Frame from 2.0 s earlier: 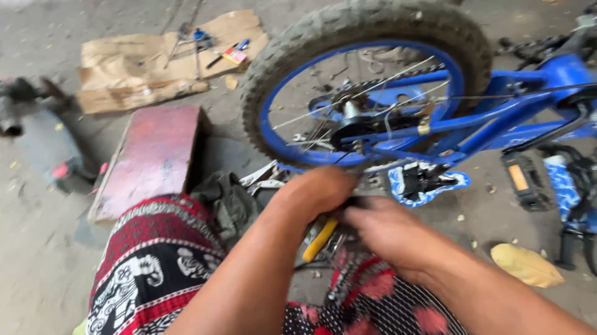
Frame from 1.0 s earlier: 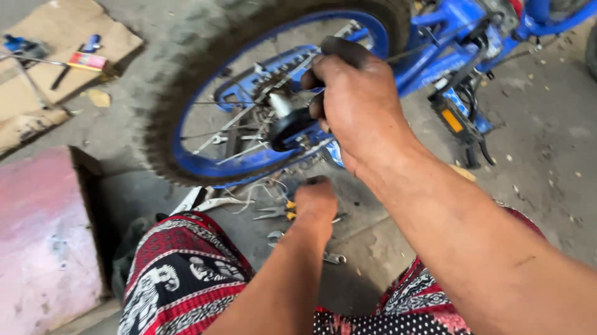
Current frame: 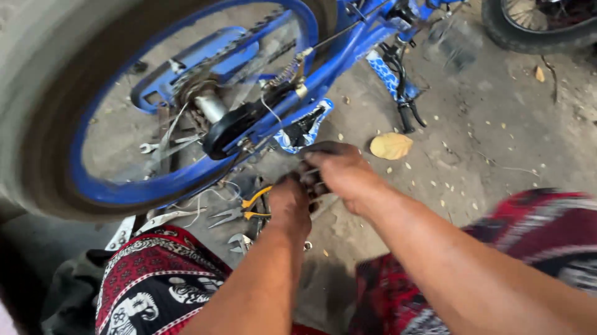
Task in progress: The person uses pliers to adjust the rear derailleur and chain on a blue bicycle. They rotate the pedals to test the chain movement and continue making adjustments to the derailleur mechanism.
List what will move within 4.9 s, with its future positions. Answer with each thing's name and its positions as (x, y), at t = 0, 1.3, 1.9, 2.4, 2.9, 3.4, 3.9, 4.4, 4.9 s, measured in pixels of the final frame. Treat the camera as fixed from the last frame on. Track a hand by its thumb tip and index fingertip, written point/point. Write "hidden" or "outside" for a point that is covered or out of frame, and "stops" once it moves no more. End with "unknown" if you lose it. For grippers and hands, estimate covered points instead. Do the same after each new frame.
black brake lever: (418, 115) (380, 133) (381, 130) stops
left hand: (296, 172)/(305, 172) (387, 135)/(386, 145) (385, 136)/(383, 148) (386, 138)/(380, 151) (381, 139)/(377, 148) stops
right hand: (311, 156)/(303, 158) (377, 152)/(395, 140) (381, 151)/(393, 138) (379, 149)/(392, 138) (378, 150)/(394, 136) (376, 151)/(397, 136) (376, 150)/(397, 133) (374, 146)/(387, 137) (376, 147)/(391, 135)

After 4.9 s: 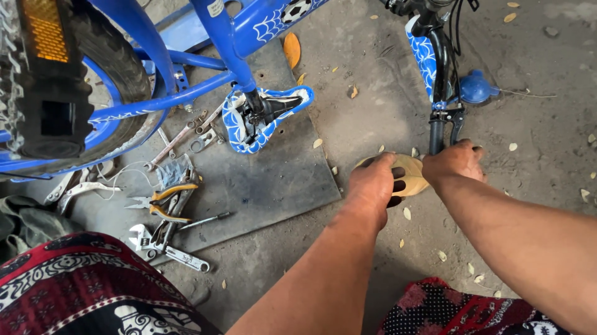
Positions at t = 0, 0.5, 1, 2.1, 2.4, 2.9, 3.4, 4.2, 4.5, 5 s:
black brake lever: (456, 130) (459, 129) (456, 130) (461, 129) (459, 129) (463, 130) (458, 128) (458, 126) (457, 126) (465, 148)
left hand: (393, 152)/(394, 161) (391, 152)/(393, 161) (393, 153)/(394, 162) (393, 151)/(394, 163) (394, 151)/(394, 164) (394, 151)/(394, 163) (394, 150)/(395, 162) (390, 147)/(393, 153) (391, 145)/(394, 153) (334, 144)/(344, 145)
right hand: (425, 160)/(464, 150) (424, 160)/(481, 145) (427, 158)/(464, 148) (426, 158)/(472, 148) (427, 155)/(465, 147) (430, 159)/(478, 147) (428, 157)/(467, 147) (430, 158)/(466, 146) (430, 155)/(462, 145) (375, 121)/(379, 131)

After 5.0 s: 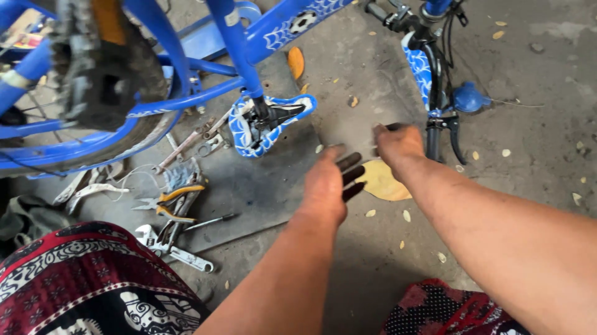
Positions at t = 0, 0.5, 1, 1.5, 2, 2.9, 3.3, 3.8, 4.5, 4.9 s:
yellow-handled pliers: (164, 204) (164, 204) (164, 204) (164, 204) (164, 204) (195, 202) (225, 204) (211, 206) (203, 210) (195, 220)
dark open-end wrench: hidden hidden hidden hidden hidden hidden (253, 201) (251, 193) (241, 192) (191, 197)
left hand: (337, 148)/(347, 149) (236, 163)/(252, 152) (144, 143)/(169, 138) (22, 130)/(39, 116) (74, 117)/(89, 95) (195, 204)/(205, 211) (231, 216)/(229, 221) (228, 208)/(234, 205) (231, 199)/(244, 201) (183, 200)/(186, 196)
right hand: (376, 126)/(381, 136) (278, 135)/(274, 149) (198, 121)/(196, 137) (128, 111)/(130, 125) (225, 161)/(228, 172) (254, 220)/(255, 220) (261, 213)/(270, 210) (262, 205)/(272, 194) (246, 206)/(254, 211) (188, 211)/(191, 207)

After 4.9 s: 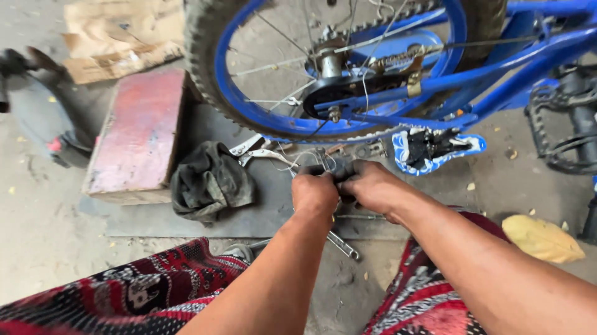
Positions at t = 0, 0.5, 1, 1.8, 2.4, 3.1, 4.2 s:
yellow-handled pliers: (315, 195) (322, 208) (333, 233) stops
dark open-end wrench: (343, 173) (349, 150) (387, 138) (421, 137) (479, 12) (462, 22) (475, 16)
left hand: (329, 174)/(323, 170) (345, 167)/(339, 158) (375, 148)/(373, 145) (377, 103)/(365, 102) (386, 81)/(394, 67) (387, 84)/(400, 76) (387, 77)/(395, 71)
right hand: (338, 186)/(333, 182) (341, 142)/(343, 144) (379, 127)/(375, 142) (431, 108)/(425, 120) outside outside/(442, 19) outside/(472, 14)

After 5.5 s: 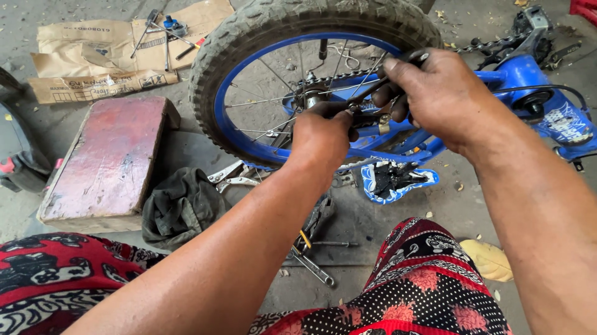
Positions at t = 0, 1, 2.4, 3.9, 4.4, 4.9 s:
dark open-end wrench: (387, 80) (393, 86) (402, 88) (407, 91) (406, 83) (391, 91)
right hand: (385, 65)/(378, 89) (405, 61)/(393, 83) (414, 78)/(401, 90) (420, 76)/(407, 80) (423, 66)/(417, 83) (413, 72)/(407, 83)

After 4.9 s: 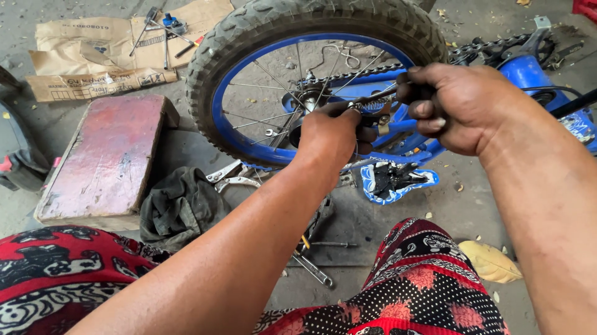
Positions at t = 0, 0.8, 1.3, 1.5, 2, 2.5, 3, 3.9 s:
dark open-end wrench: (394, 91) (394, 92) (390, 83) (378, 74) (380, 63) (401, 89) (387, 78) (399, 84)
left hand: (356, 113)/(364, 113) (355, 110)/(363, 111) (360, 106)/(359, 111) (359, 109)/(360, 109) (357, 113)/(357, 113) (356, 111)/(354, 110) (351, 112)/(349, 118) (354, 110)/(352, 113)
right hand: (415, 73)/(410, 83) (406, 78)/(401, 88) (393, 68)/(384, 86) (369, 59)/(377, 76) (372, 50)/(379, 74) (420, 71)/(399, 85) (388, 62)/(375, 82) (418, 69)/(398, 79)

